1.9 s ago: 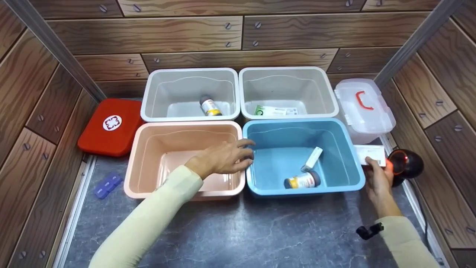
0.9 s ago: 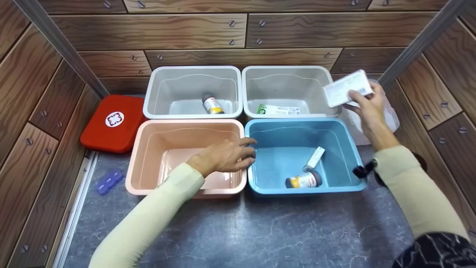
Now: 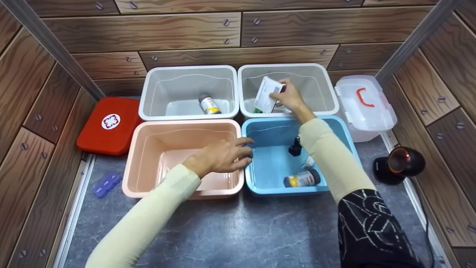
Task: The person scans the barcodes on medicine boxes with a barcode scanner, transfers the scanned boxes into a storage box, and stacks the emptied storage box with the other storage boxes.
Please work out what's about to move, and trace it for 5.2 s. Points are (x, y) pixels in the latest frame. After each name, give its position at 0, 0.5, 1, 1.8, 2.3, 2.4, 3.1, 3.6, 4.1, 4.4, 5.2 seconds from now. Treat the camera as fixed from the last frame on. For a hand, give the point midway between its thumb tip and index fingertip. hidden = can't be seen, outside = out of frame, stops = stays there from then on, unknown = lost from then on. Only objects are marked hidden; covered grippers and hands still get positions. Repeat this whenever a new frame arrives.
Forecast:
flat white medicine box: (268, 95) (256, 107) stops
pill bottle with yellow-white label and gray cap: (302, 179) (302, 179) (302, 179) (302, 179) (301, 180) (302, 180) (293, 158) (316, 141) (323, 137) (329, 135) (330, 142)
right hand: (280, 95) (277, 91) (277, 121) (291, 178) (294, 184) (296, 183) (291, 148) (312, 127) (325, 131) (333, 131) (335, 142)

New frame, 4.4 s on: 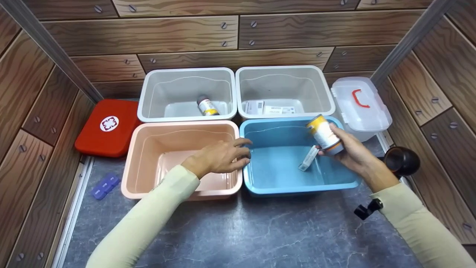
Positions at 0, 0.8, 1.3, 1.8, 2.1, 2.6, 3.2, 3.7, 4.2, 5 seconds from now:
pill bottle with yellow-white label and gray cap: (325, 136) (326, 143) (336, 134) (361, 131) (372, 135) (378, 156) (373, 166) (384, 142) (346, 100) (266, 82)
right hand: (329, 131) (332, 143) (343, 139) (369, 135) (381, 141) (385, 161) (382, 172) (391, 147) (353, 106) (276, 87)

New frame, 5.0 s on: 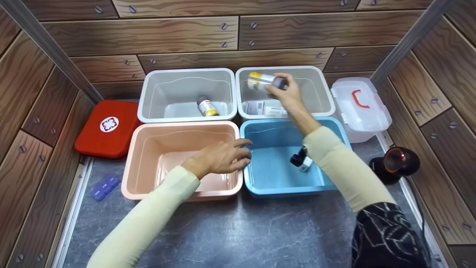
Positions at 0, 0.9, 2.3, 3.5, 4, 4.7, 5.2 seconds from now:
pill bottle with yellow-white label and gray cap: (266, 83) (219, 94) (218, 99) stops
small white and blue medicine box: (306, 164) (306, 164) (306, 164) (307, 161) (304, 162) (304, 145) (337, 138)
right hand: (276, 88) (231, 97) (259, 119) (309, 167) (310, 164) (309, 145) (345, 136)

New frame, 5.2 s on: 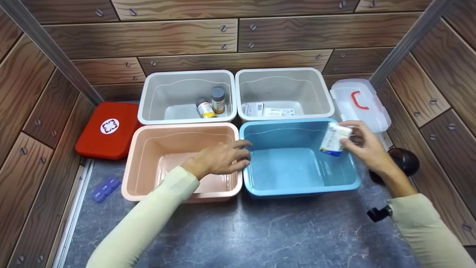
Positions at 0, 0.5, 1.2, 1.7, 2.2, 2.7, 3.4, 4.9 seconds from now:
small white and blue medicine box: (335, 139) (375, 142) (366, 159) (376, 137) (352, 102) (309, 86) (275, 95) (273, 108)
right hand: (344, 137) (386, 142) (374, 164) (388, 141) (365, 105) (322, 89) (286, 94) (354, 138)

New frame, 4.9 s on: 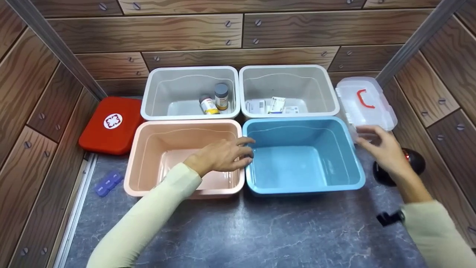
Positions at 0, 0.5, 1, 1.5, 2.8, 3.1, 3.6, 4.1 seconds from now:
blue plastic storage box: (303, 156) (303, 156) (303, 156) (302, 155) (279, 119) (236, 123) (181, 135) (173, 144)
left hand: (258, 163) (259, 154) (257, 135) (257, 131) (218, 81) (181, 87) (131, 97) (129, 113)
right hand: (359, 138) (361, 161) (363, 167) (363, 168) (365, 135) (322, 137) (265, 144) (249, 153)

